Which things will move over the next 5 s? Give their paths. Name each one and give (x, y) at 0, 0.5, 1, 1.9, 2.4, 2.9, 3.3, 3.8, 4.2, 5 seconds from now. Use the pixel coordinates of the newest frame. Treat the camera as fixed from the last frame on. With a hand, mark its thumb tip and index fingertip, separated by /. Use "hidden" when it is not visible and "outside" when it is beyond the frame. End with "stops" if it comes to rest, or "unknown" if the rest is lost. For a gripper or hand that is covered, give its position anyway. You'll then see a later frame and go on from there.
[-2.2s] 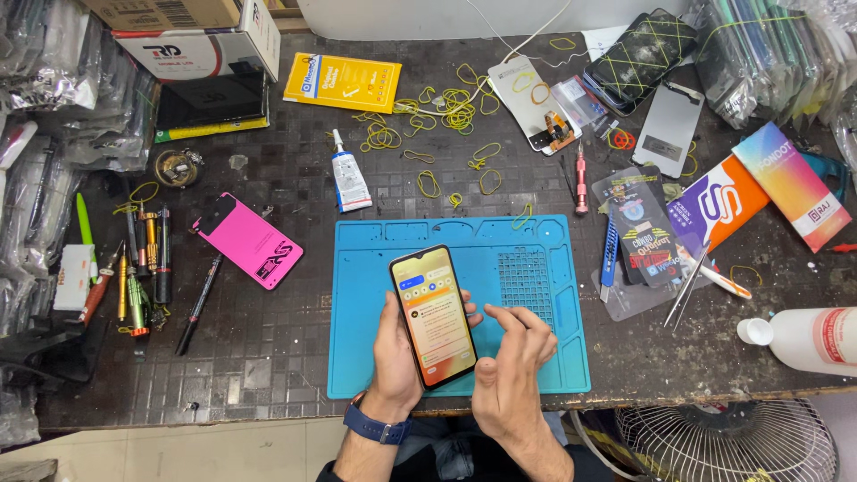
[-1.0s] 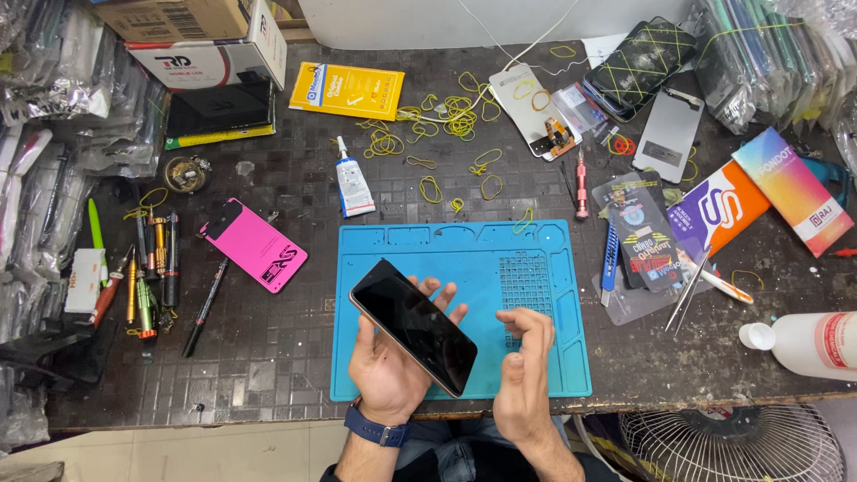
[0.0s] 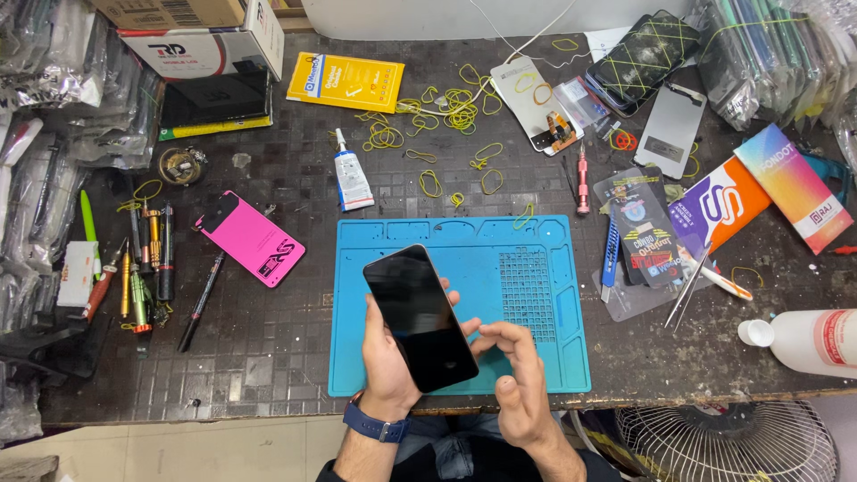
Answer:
orange smartphone with black screen: (420, 319) (426, 339) (431, 322) (434, 322) (451, 334) (503, 319) (534, 300) (532, 309) (531, 313) (507, 332)
left hand: (366, 295)/(428, 270) (384, 293)/(441, 300) (382, 296)/(434, 266) (390, 292)/(437, 263) (399, 306)/(436, 276) (390, 297)/(445, 289) (379, 292)/(424, 295) (379, 291)/(422, 297) (383, 292)/(425, 297) (425, 305)/(448, 279)
right hand: (505, 373)/(485, 328) (542, 375)/(503, 340) (450, 385)/(483, 301) (448, 385)/(487, 319) (463, 387)/(460, 342) (548, 320)/(488, 303) (561, 312)/(509, 286) (559, 325)/(522, 287) (544, 342)/(533, 282) (505, 349)/(492, 296)

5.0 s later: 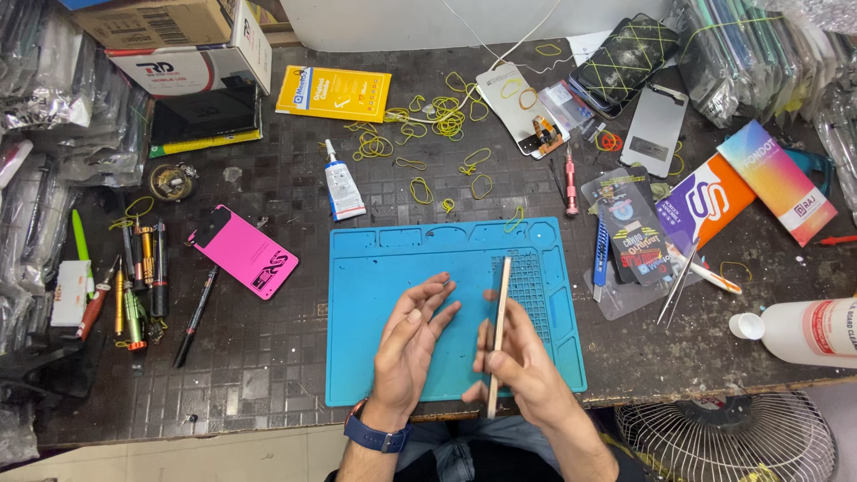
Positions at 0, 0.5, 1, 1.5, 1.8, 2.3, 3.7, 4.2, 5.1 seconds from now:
orange smartphone with black screen: (499, 335) (478, 350) (477, 353) (484, 352) (482, 353) (472, 324) (472, 323) (463, 319) (467, 312)
left hand: (417, 311)/(440, 284) (448, 300)/(462, 260) (457, 289)/(484, 256) (462, 289)/(487, 255) (461, 292)/(484, 255) (396, 270)/(451, 248) (459, 299)/(485, 315) (458, 301)/(476, 310) (413, 284)/(438, 257)
right hand: (497, 352)/(484, 299) (490, 342)/(448, 347) (497, 354)/(458, 346) (504, 350)/(459, 340) (502, 351)/(458, 343) (496, 366)/(517, 284) (466, 380)/(500, 313) (458, 377)/(490, 319) (460, 374)/(515, 298)

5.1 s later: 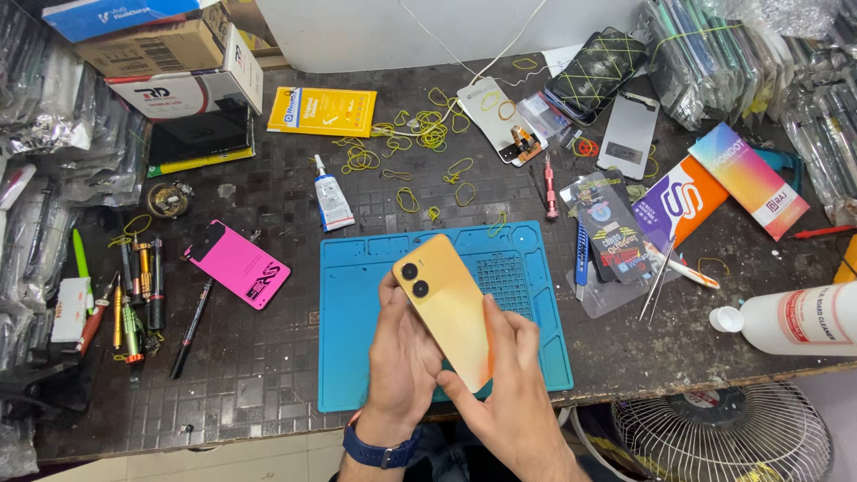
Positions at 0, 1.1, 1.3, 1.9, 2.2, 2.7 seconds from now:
orange smartphone with black screen: (449, 313) (430, 323) (429, 324) (426, 333) (445, 320) (412, 292)
left hand: (394, 287)/(419, 263) (381, 309)/(425, 271) (379, 311)/(422, 271) (394, 337)/(414, 275) (405, 318)/(419, 279) (372, 282)/(386, 261)
right hand: (445, 374)/(494, 299) (426, 393)/(465, 330) (422, 392)/(470, 343) (432, 394)/(454, 322) (497, 342)/(452, 313) (519, 332)/(496, 293)

